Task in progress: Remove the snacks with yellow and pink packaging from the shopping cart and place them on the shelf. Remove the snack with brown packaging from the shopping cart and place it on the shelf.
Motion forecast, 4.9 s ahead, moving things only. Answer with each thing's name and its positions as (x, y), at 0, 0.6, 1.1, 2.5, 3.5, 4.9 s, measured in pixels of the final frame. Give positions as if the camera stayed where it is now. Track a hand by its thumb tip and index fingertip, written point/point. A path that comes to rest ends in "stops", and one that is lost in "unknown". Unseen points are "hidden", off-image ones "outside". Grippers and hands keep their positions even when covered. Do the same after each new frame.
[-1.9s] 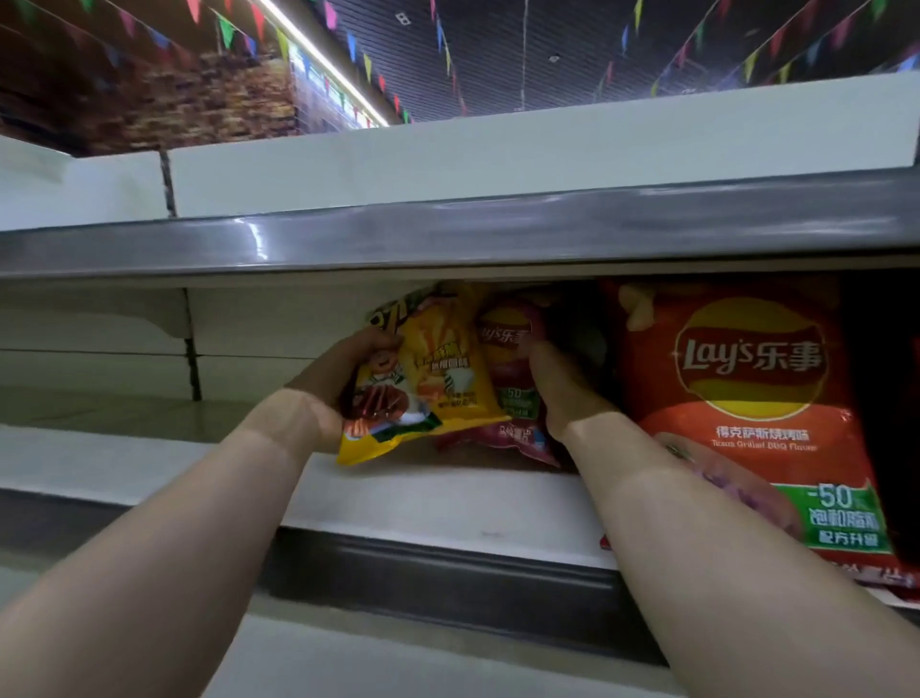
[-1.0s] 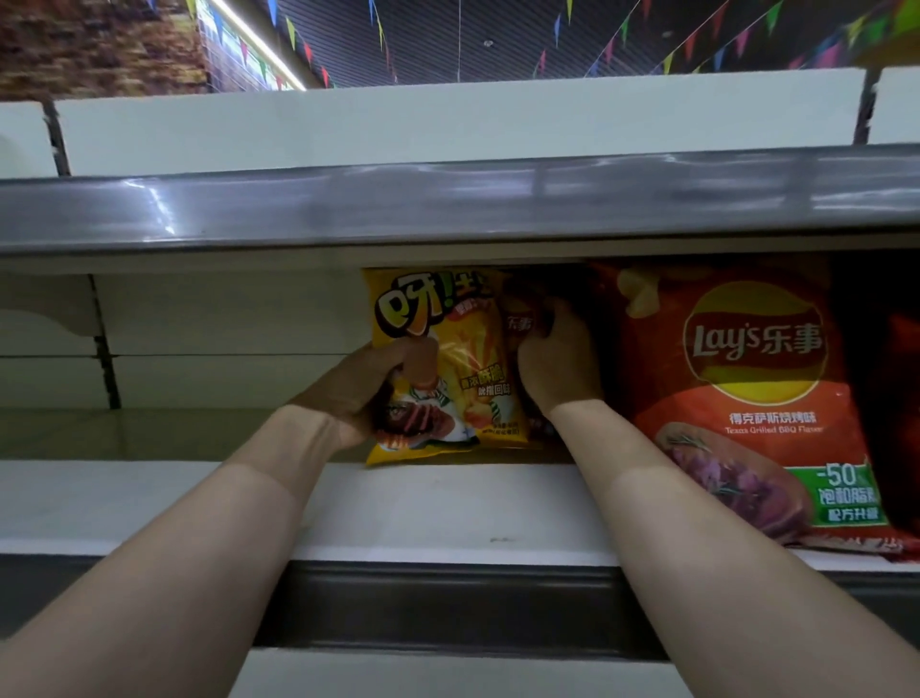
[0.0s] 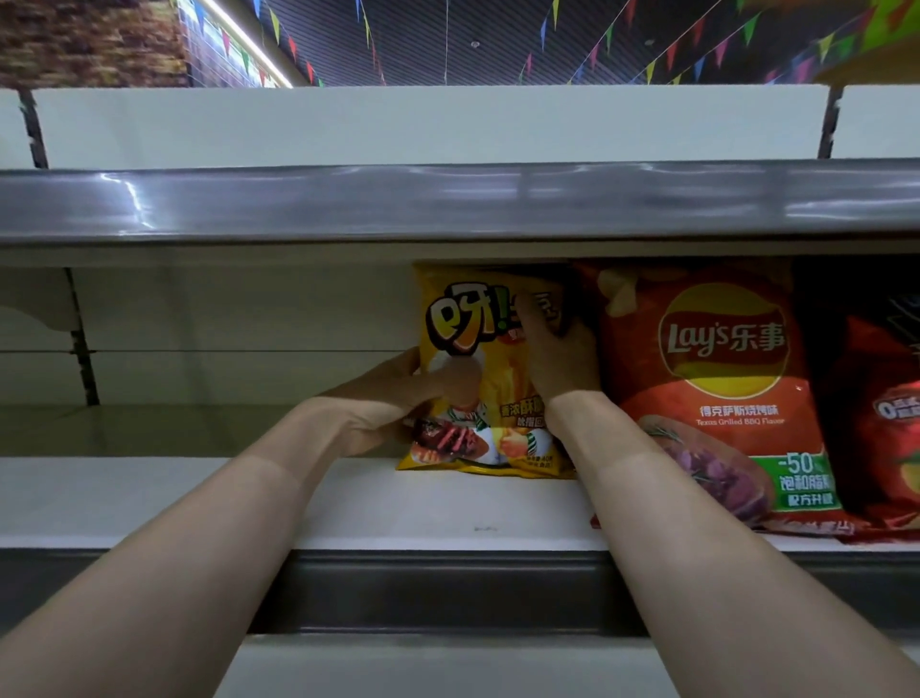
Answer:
yellow snack bag: (489, 371) (490, 374) (487, 379) (466, 386) hidden hidden
left hand: (489, 382)/(478, 361) (487, 446)/(492, 420) (495, 474)/(462, 432) (466, 363)/(432, 330) unknown
right hand: (520, 293)/(547, 296) (527, 293)/(558, 292) (514, 305)/(563, 275) (476, 330)/(482, 303) unknown

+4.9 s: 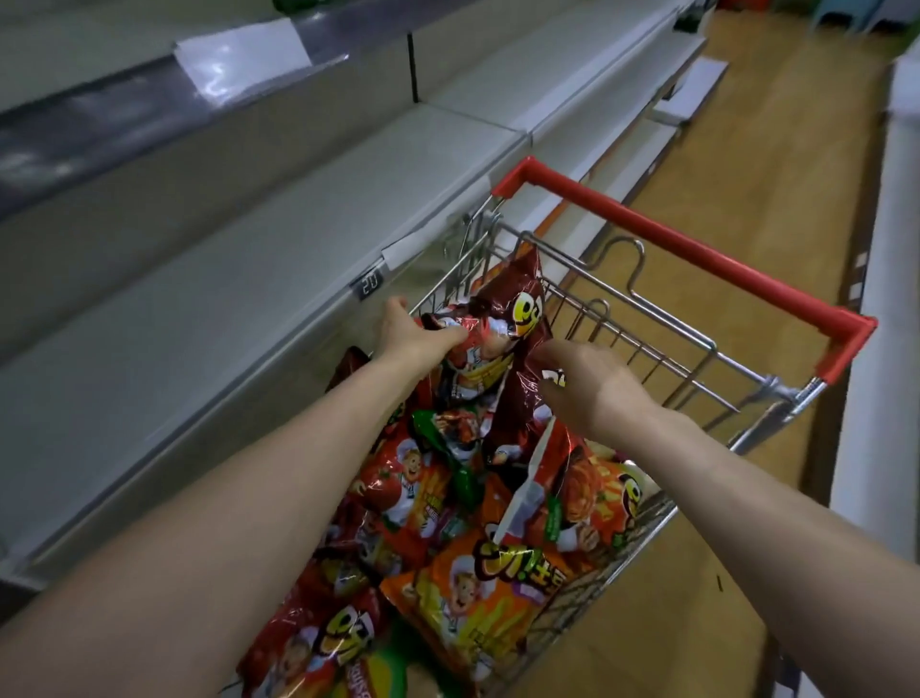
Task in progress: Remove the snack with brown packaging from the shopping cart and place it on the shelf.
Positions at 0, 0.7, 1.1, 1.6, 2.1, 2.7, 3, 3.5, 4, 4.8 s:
dark brown snack bag: (496, 324) (527, 337) (566, 346) (659, 340) (684, 349) (689, 301) (784, 263) outside hidden hidden
orange-red snack bag with white edge: (578, 496) (578, 496) (578, 496) (578, 496) (581, 476) (567, 363) (617, 332) outside hidden hidden
left hand: (468, 326)/(407, 302) (455, 362)/(458, 361) (567, 354)/(544, 355) (562, 402)/(542, 436) (572, 429)/(558, 420) (555, 352)/(572, 340) (633, 256)/(628, 307) outside unknown
right hand: (545, 375)/(535, 348) (538, 317)/(529, 353) (562, 329)/(563, 335) (647, 348)/(676, 332) (672, 350)/(693, 345) (703, 300)/(659, 320) (842, 278)/(754, 278) outside unknown

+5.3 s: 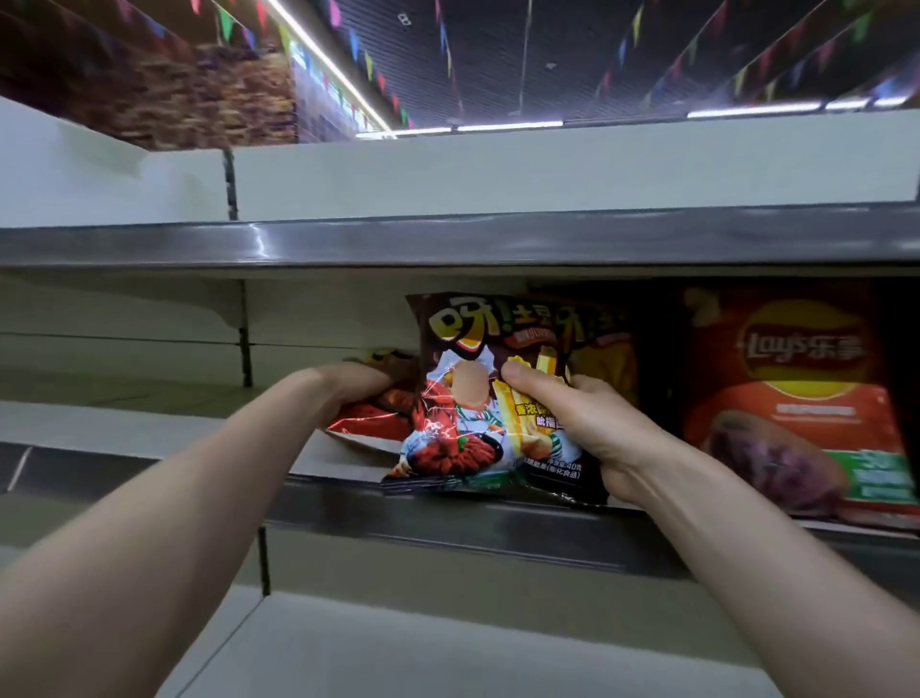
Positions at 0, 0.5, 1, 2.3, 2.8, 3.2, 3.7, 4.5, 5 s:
dark brown snack bag: (492, 399) (581, 387) (586, 391) (591, 398) (584, 392) stops
orange-red snack bag with white edge: (381, 400) (416, 419) (416, 419) (416, 419) (356, 388) (340, 381) (375, 383) (429, 353) (437, 357)
left hand: (405, 391)/(402, 421) (586, 355)/(562, 388) (588, 362)/(552, 386) (416, 356)/(396, 329) (374, 363)/(371, 352) (381, 338)/(389, 356) (383, 339)/(393, 378) (440, 322)/(454, 349) (468, 351)/(467, 348)
right hand: (496, 369)/(517, 386) (609, 353)/(616, 388) (627, 358)/(666, 331) (547, 395)/(550, 351) (398, 406)/(441, 411) (402, 374)/(426, 408) (432, 371)/(445, 407) (475, 321)/(497, 333) (478, 340)/(503, 339)

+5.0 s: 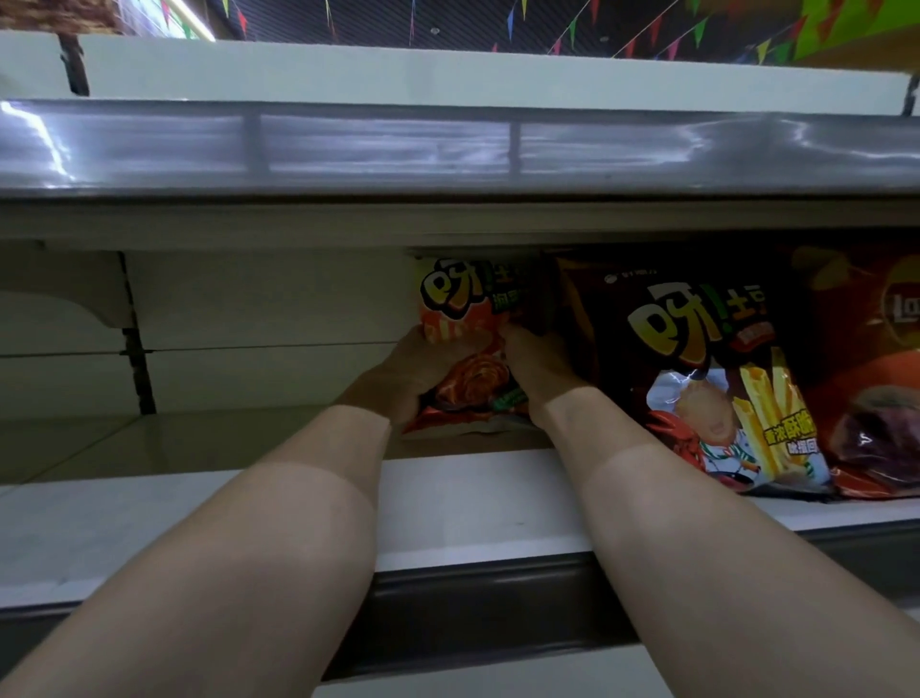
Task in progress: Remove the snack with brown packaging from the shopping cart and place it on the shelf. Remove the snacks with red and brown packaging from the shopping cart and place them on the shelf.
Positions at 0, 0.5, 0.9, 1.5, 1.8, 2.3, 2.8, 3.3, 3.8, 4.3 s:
orange-red snack bag with white edge: (471, 348) (469, 352) (473, 351) (655, 403) stops
left hand: (496, 338)/(478, 332) (461, 284)/(411, 294) (482, 297)/(448, 284) (337, 340)/(315, 337) (36, 476)/(47, 466) unknown
right hand: (499, 322)/(516, 319) (491, 316)/(518, 272) (479, 327)/(483, 323) (377, 343)/(367, 351) (225, 470)/(196, 469) unknown

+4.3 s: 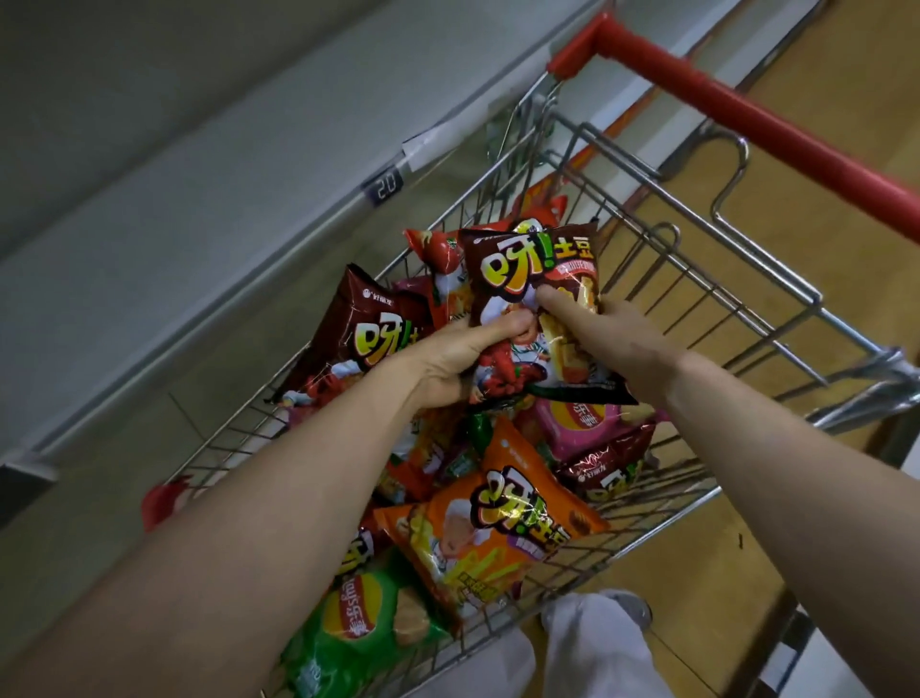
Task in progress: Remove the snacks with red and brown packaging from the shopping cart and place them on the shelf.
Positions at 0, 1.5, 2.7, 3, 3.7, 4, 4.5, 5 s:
dark brown snack bag: (535, 314) (597, 252) outside hidden hidden hidden hidden hidden
red snack bag: (453, 262) (471, 246) outside hidden hidden hidden hidden hidden
left hand: (533, 325)/(529, 327) (474, 221)/(483, 239) outside unknown
right hand: (537, 291)/(546, 316) (608, 230)/(594, 251) unknown

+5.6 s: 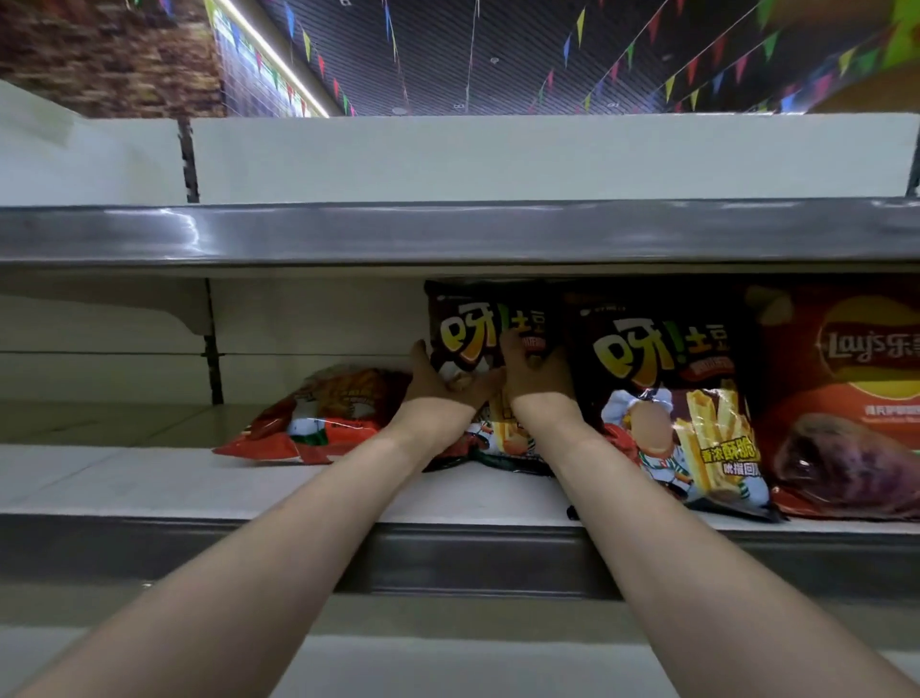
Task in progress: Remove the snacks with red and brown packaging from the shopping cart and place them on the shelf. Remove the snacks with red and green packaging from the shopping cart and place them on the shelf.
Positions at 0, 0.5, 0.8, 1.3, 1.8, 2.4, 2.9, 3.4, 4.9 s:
dark brown snack bag: (492, 374) (479, 382) (465, 386) (428, 381) (428, 381) (428, 381) hidden hidden hidden
red snack bag: (316, 417) (316, 417) (316, 417) (273, 413) (254, 411) (339, 384) (474, 403) (479, 404) (502, 407)
left hand: (500, 380)/(431, 348) (473, 358)/(434, 332) (423, 341)/(415, 302) (303, 408)/(273, 431) (267, 378)/(289, 414) (362, 354)/(368, 377) (515, 387)/(503, 431) (477, 378)/(460, 333) (534, 382)/(498, 354)
right hand: (507, 328)/(544, 331) (474, 377)/(479, 327) (484, 399)/(474, 349) (330, 397)/(372, 422) (303, 389)/(341, 409) (389, 355)/(436, 341) (511, 398)/(541, 342) (494, 399)/(507, 365) (559, 377)/(581, 343)

